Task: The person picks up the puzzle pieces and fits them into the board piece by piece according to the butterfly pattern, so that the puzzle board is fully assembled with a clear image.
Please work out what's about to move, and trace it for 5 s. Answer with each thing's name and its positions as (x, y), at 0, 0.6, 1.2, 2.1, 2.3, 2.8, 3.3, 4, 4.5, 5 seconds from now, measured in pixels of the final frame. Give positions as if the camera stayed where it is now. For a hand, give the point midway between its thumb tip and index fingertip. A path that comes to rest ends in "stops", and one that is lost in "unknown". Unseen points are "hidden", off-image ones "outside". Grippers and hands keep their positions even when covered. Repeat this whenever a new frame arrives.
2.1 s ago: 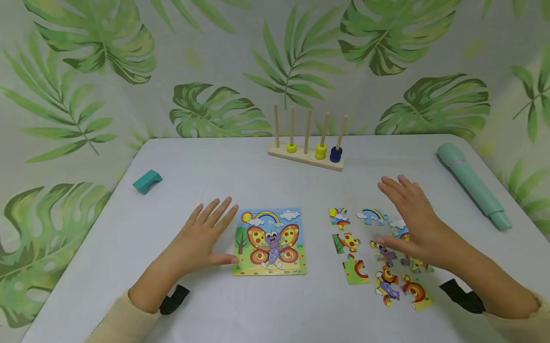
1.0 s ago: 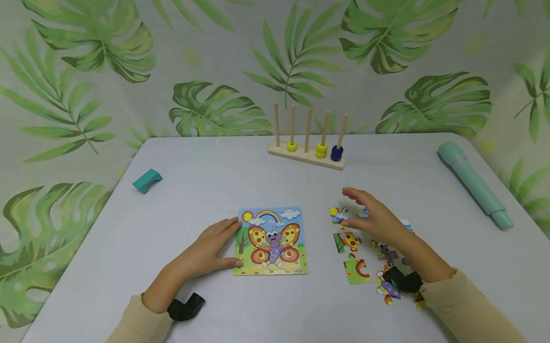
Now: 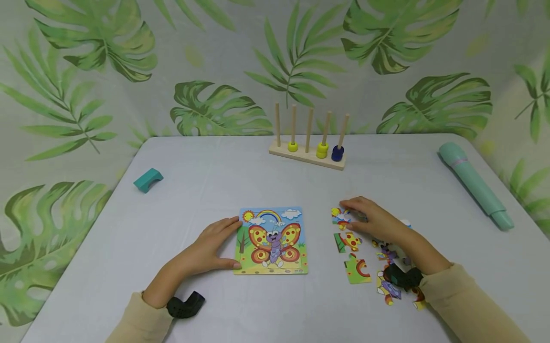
sun puzzle piece: (341, 216) (343, 213) (326, 201) (255, 217) (253, 218) (253, 220) (252, 218) (251, 218) (251, 218) (252, 224)
right hand: (346, 213) (346, 212) (329, 202) (263, 216) (264, 220) (261, 222) (259, 220) (261, 219) (261, 220) (261, 225)

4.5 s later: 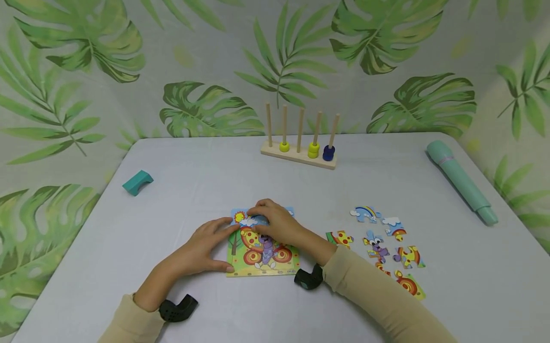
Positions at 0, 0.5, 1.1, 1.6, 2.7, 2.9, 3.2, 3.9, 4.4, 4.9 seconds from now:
right hand: (253, 220) (254, 225) (258, 223) (321, 206) (365, 212) (366, 213) (364, 212) (361, 213) (363, 210) (362, 207)

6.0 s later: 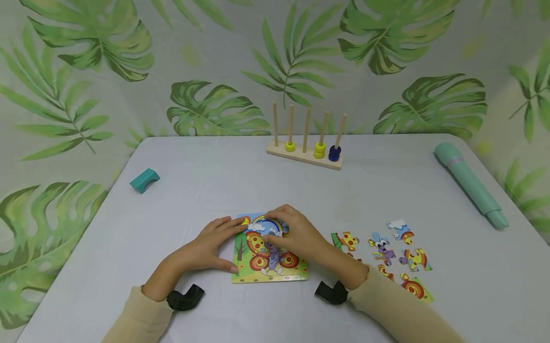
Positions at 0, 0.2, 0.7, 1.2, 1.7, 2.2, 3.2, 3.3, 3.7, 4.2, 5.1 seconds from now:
right hand: (268, 227) (269, 228) (267, 226) (265, 225) (267, 224) (271, 223) (274, 224) (274, 224) (279, 215) (354, 213) (402, 226)

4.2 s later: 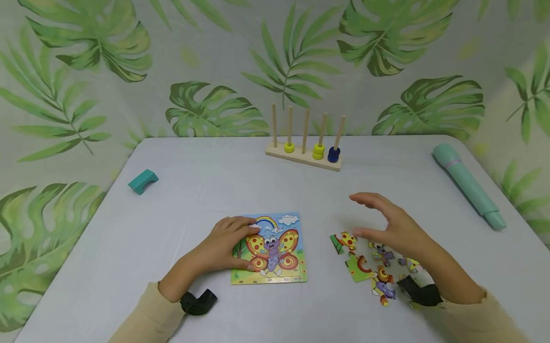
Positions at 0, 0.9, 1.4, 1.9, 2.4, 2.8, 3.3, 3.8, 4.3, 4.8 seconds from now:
cloud puzzle piece: (400, 231) (400, 231) (399, 231) (402, 231) (406, 231) (411, 225) (380, 221) (301, 226) (290, 229) (288, 226)
right hand: (354, 214) (401, 227) (401, 230) (403, 231) (403, 230) (408, 225) (377, 224) (301, 228) (289, 228) (286, 226)

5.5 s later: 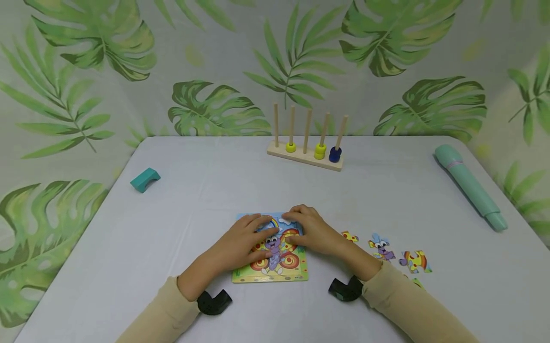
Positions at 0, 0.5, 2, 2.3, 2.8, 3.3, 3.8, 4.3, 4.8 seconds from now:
left hand: (279, 241) (281, 243) (273, 235) (260, 241) (252, 251) (252, 251) unknown

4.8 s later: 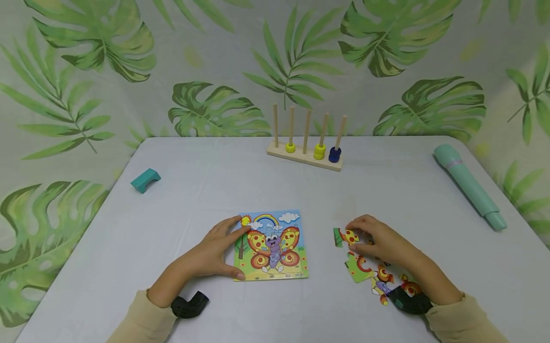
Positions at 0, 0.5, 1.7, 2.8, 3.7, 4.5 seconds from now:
tree and wing puzzle piece: (346, 237) (348, 226) (254, 243) (254, 235) stops
right hand: (349, 237) (352, 226) (261, 245) (261, 234) (263, 230) (263, 229)

